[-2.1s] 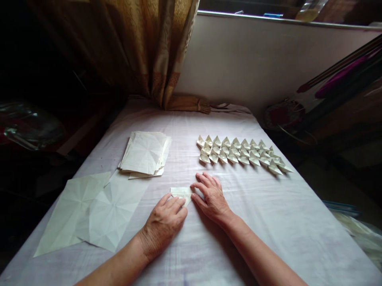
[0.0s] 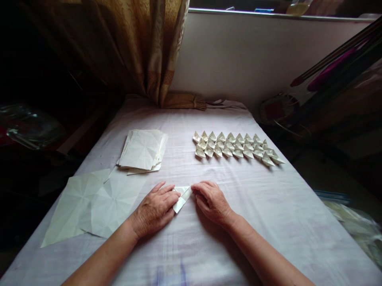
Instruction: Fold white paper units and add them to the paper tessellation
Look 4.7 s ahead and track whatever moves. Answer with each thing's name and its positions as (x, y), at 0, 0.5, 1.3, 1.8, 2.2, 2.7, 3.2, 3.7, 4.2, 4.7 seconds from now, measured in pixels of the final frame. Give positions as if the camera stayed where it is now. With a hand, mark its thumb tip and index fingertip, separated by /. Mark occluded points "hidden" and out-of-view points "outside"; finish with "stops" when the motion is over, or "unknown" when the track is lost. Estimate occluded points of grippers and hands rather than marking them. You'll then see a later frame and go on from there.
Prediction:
left hand: (173, 206)/(181, 202) (172, 205)/(181, 197) (170, 201)/(178, 194) (169, 202)/(179, 195) (174, 203)/(180, 198) (170, 196)/(167, 200) (169, 194)/(167, 197) (169, 195)/(168, 195) (165, 196)/(165, 197) (170, 195)/(169, 188)
right hand: (200, 195)/(192, 190) (201, 196)/(193, 192) (196, 197)/(189, 194) (190, 200)/(185, 199) (188, 198)/(185, 199) (187, 193)/(189, 198) (187, 191)/(190, 196) (179, 193)/(183, 193) (189, 191)/(190, 191) (189, 191)/(190, 192)

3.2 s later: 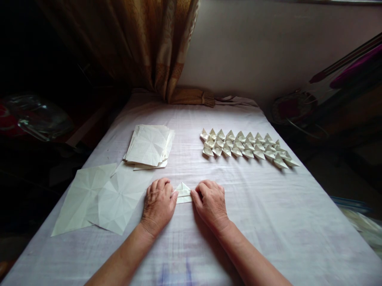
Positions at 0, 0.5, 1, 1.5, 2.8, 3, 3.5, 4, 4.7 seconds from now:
small folded white paper: (184, 194) (181, 192) (183, 194) (184, 193) (195, 182) (190, 181) (185, 191) stops
left hand: (175, 191)/(173, 194) (175, 192)/(174, 193) (171, 193)/(171, 195) (176, 192)/(175, 185) (188, 186)/(184, 176) (183, 187)/(185, 176) (178, 200)/(180, 201) (178, 194)/(178, 198) (178, 192)/(177, 197)
right hand: (193, 190)/(196, 195) (186, 191)/(189, 191) (195, 189)/(197, 190) (196, 189)/(196, 191) (200, 183)/(194, 184) (199, 181)/(194, 181) (192, 196)/(188, 197) (198, 188)/(200, 192) (197, 186)/(201, 192)

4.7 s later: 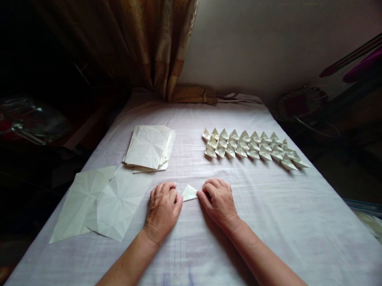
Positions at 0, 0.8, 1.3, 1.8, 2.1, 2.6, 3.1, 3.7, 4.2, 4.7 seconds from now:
left hand: (179, 196)/(178, 202) (178, 196)/(178, 196) (180, 197)/(179, 197) (179, 197)/(179, 197) (181, 199)/(184, 193) (182, 200)/(183, 201) (184, 196)/(181, 200) (183, 196)/(180, 197) (181, 196)/(179, 198) (179, 201)/(185, 196)
right hand: (199, 190)/(203, 196) (200, 192)/(197, 195) (195, 195)/(196, 195) (209, 193)/(203, 187) (202, 196)/(200, 195) (202, 196)/(203, 198) (203, 192)/(204, 197) (203, 193)/(201, 193) (198, 194)/(199, 196) (203, 194)/(205, 196)

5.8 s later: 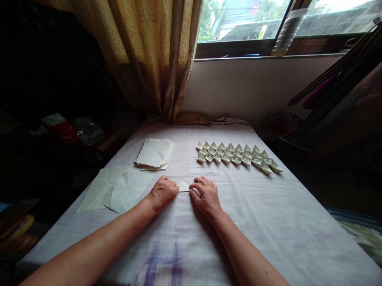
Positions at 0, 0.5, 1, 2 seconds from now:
small folded white paper: (184, 187) (182, 186) (180, 197) (180, 201)
right hand: (192, 190)/(189, 189) (189, 188)/(186, 188) (185, 195)/(183, 197) (189, 204)/(187, 205)

